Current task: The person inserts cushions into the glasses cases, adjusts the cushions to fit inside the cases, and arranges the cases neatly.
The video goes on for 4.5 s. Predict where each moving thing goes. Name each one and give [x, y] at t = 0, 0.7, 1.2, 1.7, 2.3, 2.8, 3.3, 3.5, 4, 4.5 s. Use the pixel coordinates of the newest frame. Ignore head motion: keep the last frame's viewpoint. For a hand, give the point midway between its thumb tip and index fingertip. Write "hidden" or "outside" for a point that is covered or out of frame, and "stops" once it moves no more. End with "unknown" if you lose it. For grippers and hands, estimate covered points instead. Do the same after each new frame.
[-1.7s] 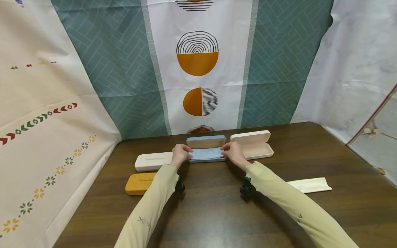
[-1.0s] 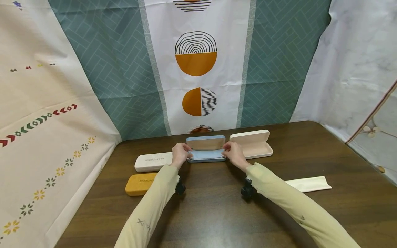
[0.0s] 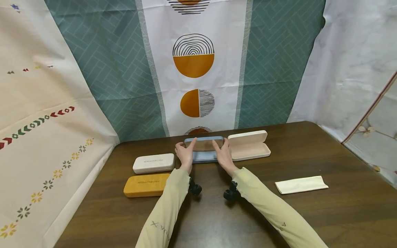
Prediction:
left hand: [188, 140] [188, 144] [189, 146] [188, 148] [188, 150] [188, 152] [189, 156] [189, 159] [188, 159] [196, 146]
right hand: [218, 139] [218, 140] [218, 144] [218, 146] [218, 148] [218, 150] [218, 152] [218, 155] [219, 155] [230, 147]

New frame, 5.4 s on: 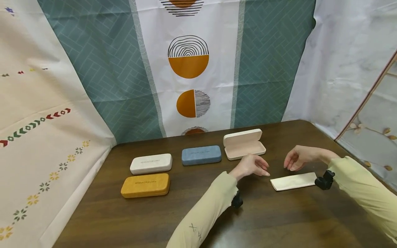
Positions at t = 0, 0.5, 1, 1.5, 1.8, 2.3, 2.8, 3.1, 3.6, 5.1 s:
cream folded cloth: [295, 181] [296, 181] [296, 181] [280, 170] [269, 162] [253, 154] [248, 147] [247, 146] [246, 147] [251, 156]
left hand: [267, 171] [274, 180] [274, 182] [262, 171] [251, 163] [237, 152] [235, 150] [233, 150] [228, 151] [229, 139]
right hand: [288, 169] [305, 175] [308, 177] [293, 164] [279, 157] [267, 150] [262, 142] [260, 142] [258, 143] [257, 132]

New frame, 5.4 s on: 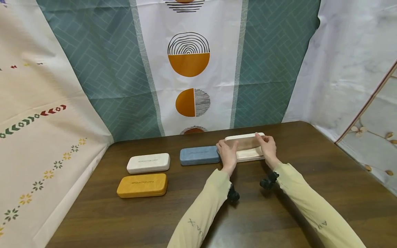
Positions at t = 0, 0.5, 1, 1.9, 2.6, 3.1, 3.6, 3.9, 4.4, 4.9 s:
cream glasses case: [246, 147] [250, 151] [251, 153] [253, 157] [254, 158] stops
left hand: [230, 140] [231, 141] [233, 145] [234, 150] [236, 151] [235, 152] [235, 154] stops
right hand: [259, 135] [262, 139] [264, 141] [267, 146] [268, 148] [269, 148] [269, 151] stops

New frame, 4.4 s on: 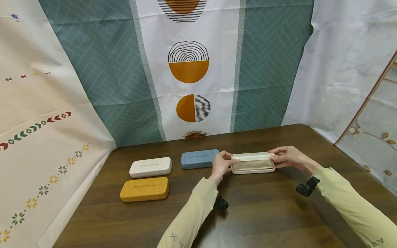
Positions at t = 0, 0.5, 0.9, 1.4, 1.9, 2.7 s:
cream glasses case: [253, 163] [253, 163] [253, 163] [252, 164] [250, 166] [217, 177]
left hand: [235, 159] [235, 159] [235, 160] [235, 163] [231, 166] [197, 179]
right hand: [269, 157] [269, 157] [269, 157] [270, 160] [267, 164] [233, 175]

